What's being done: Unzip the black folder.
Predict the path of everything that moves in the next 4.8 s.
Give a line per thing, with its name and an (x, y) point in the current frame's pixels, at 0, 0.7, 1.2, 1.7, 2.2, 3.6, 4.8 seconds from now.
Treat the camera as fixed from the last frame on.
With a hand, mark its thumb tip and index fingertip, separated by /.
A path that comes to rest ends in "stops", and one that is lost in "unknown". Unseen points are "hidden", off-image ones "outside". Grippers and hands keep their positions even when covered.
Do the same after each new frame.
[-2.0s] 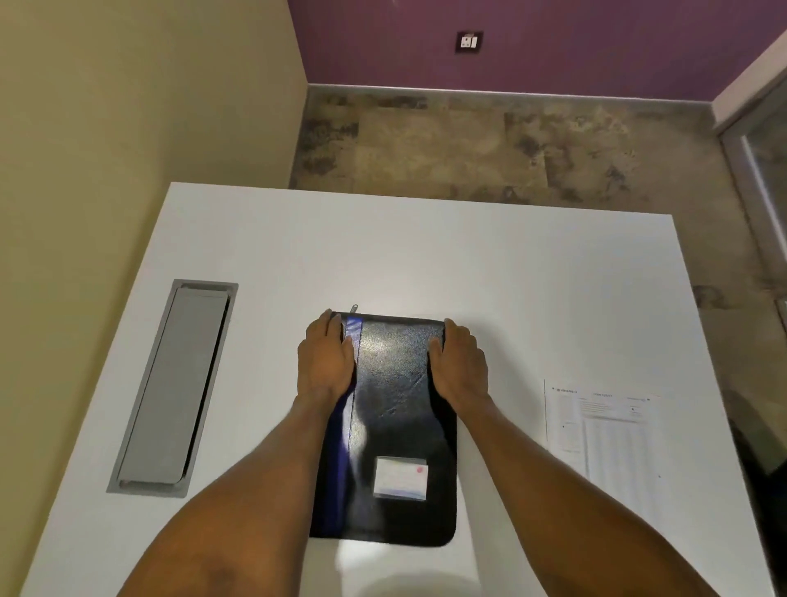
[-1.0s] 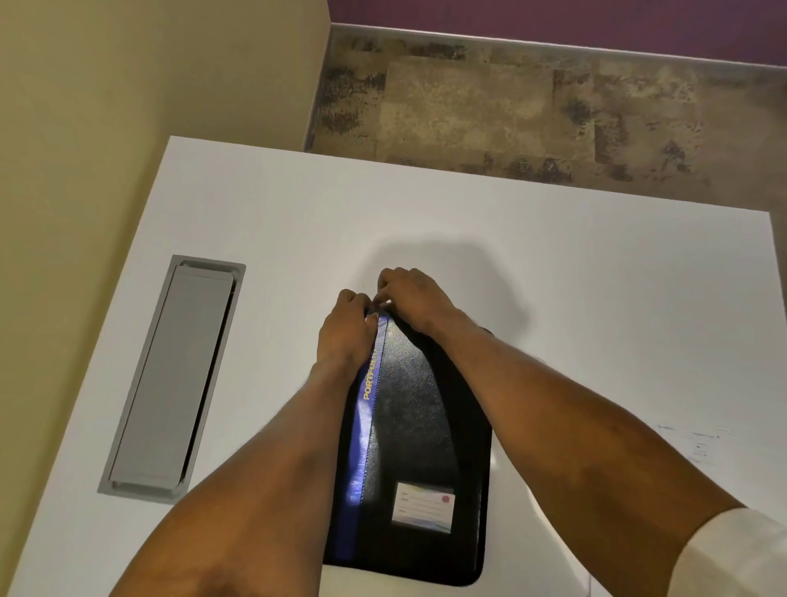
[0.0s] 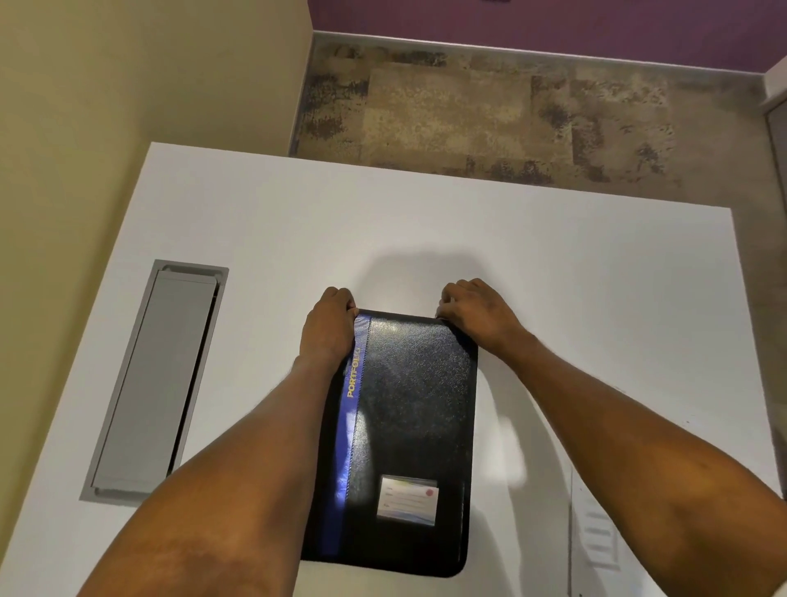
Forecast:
left hand: (347, 307)/(349, 314) (343, 314)/(350, 317) (378, 313)/(377, 309) (453, 336)/(444, 326) (449, 335)/(442, 324) (451, 337)/(443, 327) (328, 458)/(317, 446)
right hand: (443, 320)/(437, 319) (494, 392)/(491, 386) (484, 450)/(483, 445) (487, 447)/(483, 442) (479, 526)/(478, 528) (290, 592)/outside (449, 490)/(464, 482)

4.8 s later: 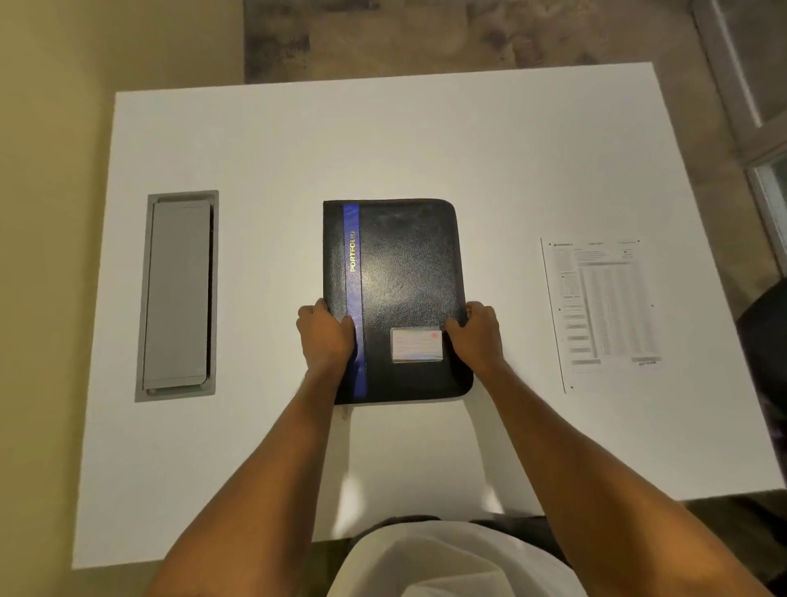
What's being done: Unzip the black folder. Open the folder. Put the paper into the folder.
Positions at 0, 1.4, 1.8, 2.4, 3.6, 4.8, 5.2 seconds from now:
black zippered portfolio folder: (396, 299) (369, 310) (335, 312) stops
left hand: (343, 320)/(332, 317) (300, 265)/(299, 229) (210, 285)/(214, 257) (204, 329)/(202, 331) (434, 314)/(407, 289) (586, 305)/(558, 308) (587, 305)/(582, 305)
right hand: (450, 321)/(462, 317) (401, 347)/(408, 310) (448, 390)/(457, 343) (446, 389)/(457, 347) (555, 340)/(572, 304) (656, 312)/(669, 293) (656, 317)/(668, 298)

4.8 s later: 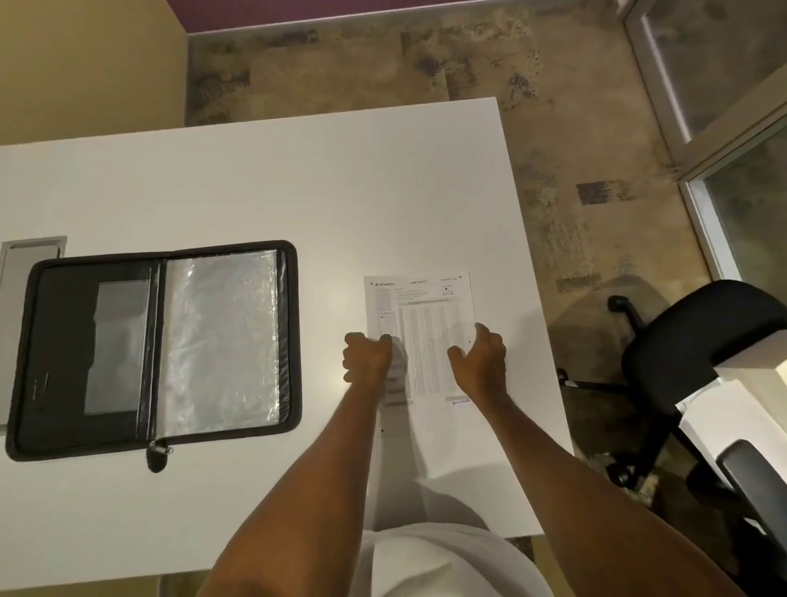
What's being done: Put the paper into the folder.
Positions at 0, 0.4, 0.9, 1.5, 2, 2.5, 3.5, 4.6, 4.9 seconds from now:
printed white paper sheets: (422, 348) (421, 348) (422, 352) (395, 340) (349, 293) (355, 302) (242, 294) (256, 215) (250, 184)
left hand: (386, 343)/(370, 345) (386, 343)/(370, 345) (372, 360)/(381, 350) (337, 340)/(343, 328) (313, 301)/(312, 280) (324, 317)/(315, 298) (202, 314)/(204, 296) (171, 269)/(177, 267) (171, 262)/(184, 265)
right hand: (455, 349)/(477, 329) (453, 354)/(474, 334) (454, 355)/(473, 337) (427, 328)/(422, 309) (388, 291)/(384, 278) (378, 309)/(384, 300) (259, 295)/(262, 280) (262, 221)/(270, 217) (253, 193)/(265, 186)

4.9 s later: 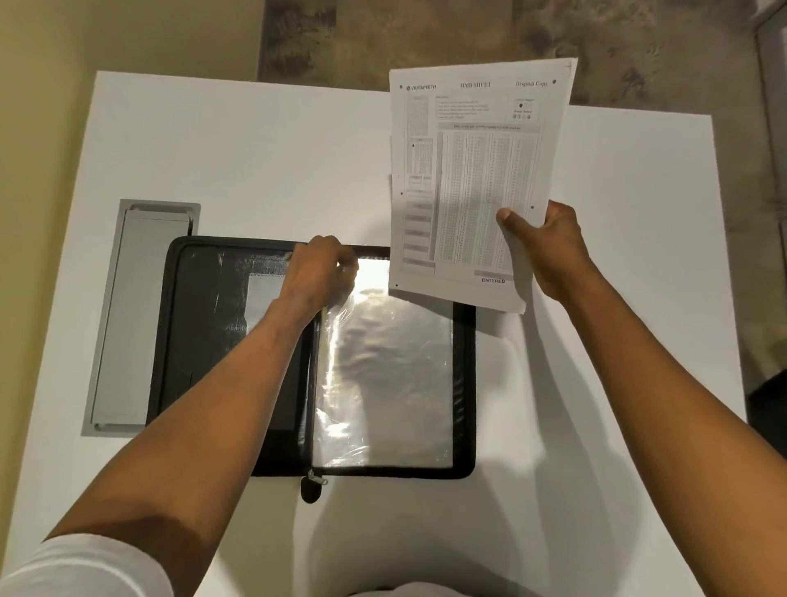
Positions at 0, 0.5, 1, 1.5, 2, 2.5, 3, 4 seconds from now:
printed white paper sheets: (473, 191) (440, 127) (422, 127) (416, 127) (406, 133) (368, 143) (379, 146) (373, 183)
left hand: (346, 265)/(355, 269) (363, 266)/(370, 269) (366, 262)/(368, 260) (368, 274)/(369, 277) (377, 272)/(379, 270) (372, 276)/(373, 277) (373, 273)/(375, 274) (439, 265)/(441, 274)
right hand: (501, 211)/(503, 200) (476, 148)/(480, 135) (462, 143)/(463, 130) (459, 137)/(458, 126) (452, 138)/(450, 127) (419, 147)/(413, 138) (419, 151)/(414, 140) (403, 194)/(400, 186)

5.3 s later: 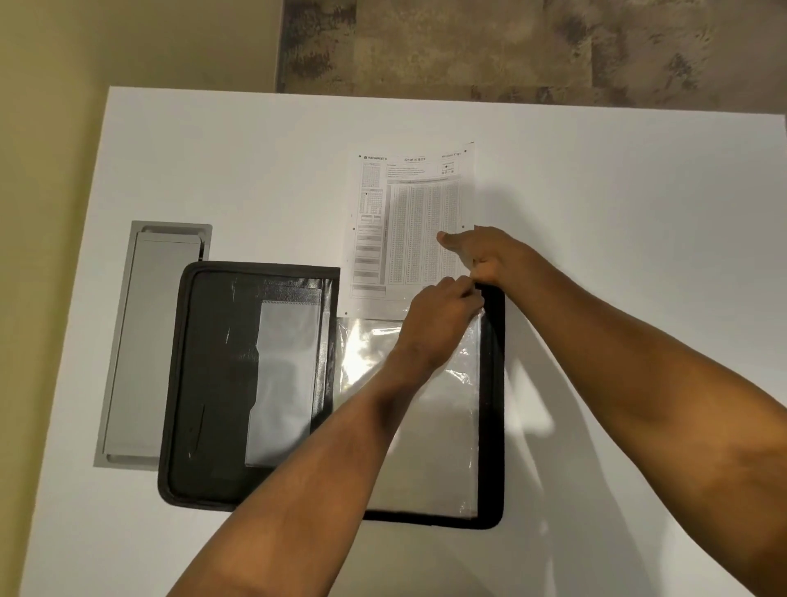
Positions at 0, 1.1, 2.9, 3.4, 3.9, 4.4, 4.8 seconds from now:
printed white paper sheets: (408, 240) (412, 257) (413, 378) (420, 394) (426, 413) stops
left hand: (468, 315)/(472, 309) (476, 287)/(478, 292) (475, 295)/(481, 289) (459, 298)/(446, 303) (469, 294)/(475, 285) (472, 288)/(481, 275) (354, 293)/(354, 281)
right hand: (432, 226)/(462, 235) (460, 271)/(457, 261) (431, 278)/(422, 284) unknown

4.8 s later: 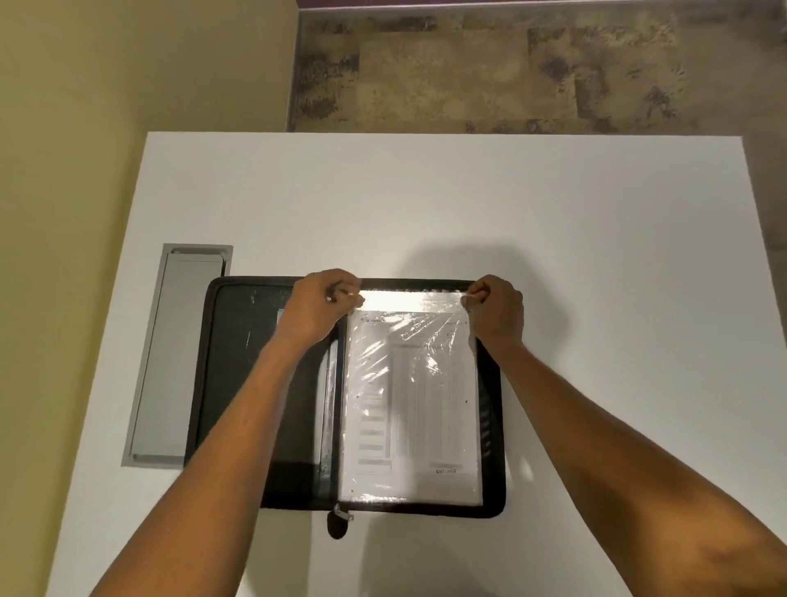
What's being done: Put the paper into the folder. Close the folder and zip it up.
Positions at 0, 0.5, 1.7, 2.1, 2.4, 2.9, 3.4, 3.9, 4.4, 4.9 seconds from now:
black zippered portfolio folder: (342, 394) (343, 393) (378, 429) (408, 475) (462, 485) (475, 425) (466, 417) (469, 425) stops
left hand: (359, 299)/(358, 288) (234, 375)/(210, 354) (233, 385)/(226, 400) (348, 401)/(338, 420) (410, 435)/(423, 423) (500, 518)/(495, 454) (501, 512)/(498, 449) (396, 558)/(395, 530) (384, 563)/(388, 561) (380, 564)/(381, 576)
right hand: (472, 303)/(469, 300) (437, 368)/(451, 334) (482, 494)/(501, 447) (394, 518)/(424, 452) (417, 546)/(436, 475) (562, 506)/(571, 464) (536, 526)/(544, 486) (460, 572)/(456, 577) (409, 563)/(405, 567) (421, 564)/(427, 569)

